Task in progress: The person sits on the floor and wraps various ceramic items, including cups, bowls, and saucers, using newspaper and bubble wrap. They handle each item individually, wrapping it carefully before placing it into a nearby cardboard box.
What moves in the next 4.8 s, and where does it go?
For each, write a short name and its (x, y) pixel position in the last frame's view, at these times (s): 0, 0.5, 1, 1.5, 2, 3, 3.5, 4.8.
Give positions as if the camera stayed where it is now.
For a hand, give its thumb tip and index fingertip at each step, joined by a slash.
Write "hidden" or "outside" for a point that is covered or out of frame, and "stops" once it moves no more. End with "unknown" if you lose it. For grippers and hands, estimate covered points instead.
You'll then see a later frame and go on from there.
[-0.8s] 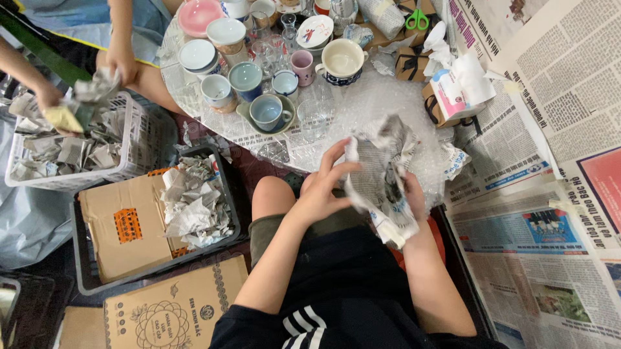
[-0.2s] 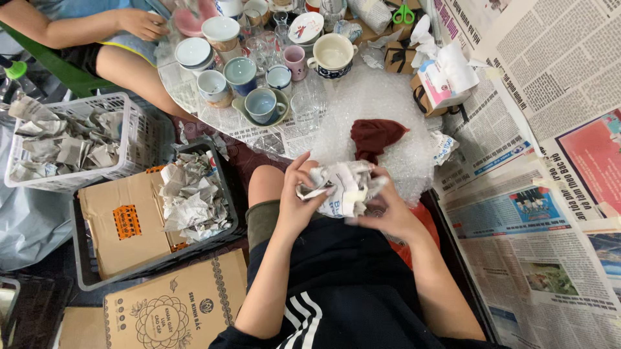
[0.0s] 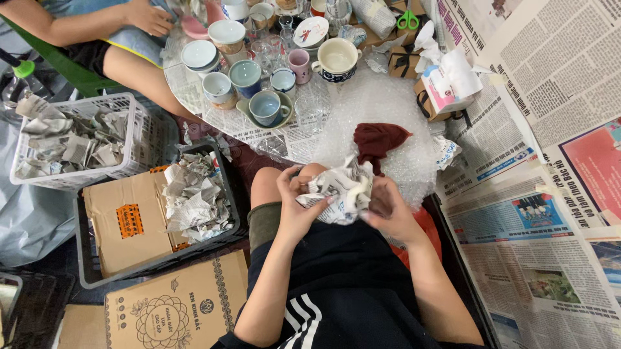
crumpled newspaper sheet: (341, 192) (342, 197) (342, 202) (323, 179) (221, 202) (221, 209) hidden hidden
dark red cloth: (377, 141) (377, 141) (377, 141) (377, 141) (377, 141) (377, 141) (377, 141) (399, 134)
clear glass cup: (310, 101) (310, 101) (310, 101) (310, 101) (310, 101) (310, 101) (310, 101) (303, 130)
left hand: (329, 198)/(300, 170) (326, 197)/(324, 188) (314, 187)/(328, 190) (316, 198)/(302, 173) (227, 211)/(207, 200) (245, 215)/(229, 207) (259, 179)/(245, 163) (320, 142)/(285, 135)
right hand: (361, 213)/(368, 188) (367, 195)/(365, 185) (361, 191)/(347, 184) (324, 178)/(337, 158) (303, 181)/(301, 169) (437, 149)/(437, 144) (385, 155)/(390, 153) (439, 137)/(423, 124)

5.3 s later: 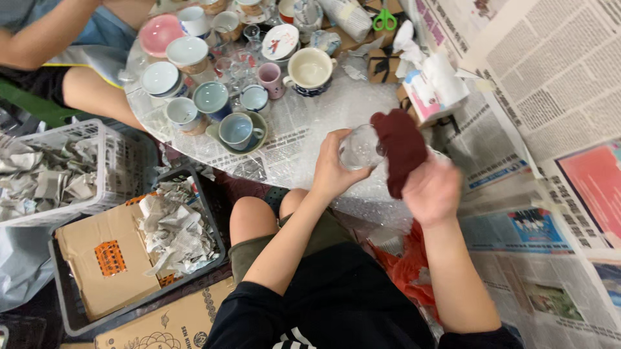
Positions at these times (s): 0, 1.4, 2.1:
dark red cloth: (401, 147) (397, 191) (391, 207)
clear glass cup: (359, 148) (396, 171) (389, 175)
left hand: (369, 167)/(349, 131) (393, 181)/(386, 136) (384, 176)/(375, 143)
right hand: (439, 161)/(409, 133) (410, 160)/(396, 150) (403, 175)/(376, 158)

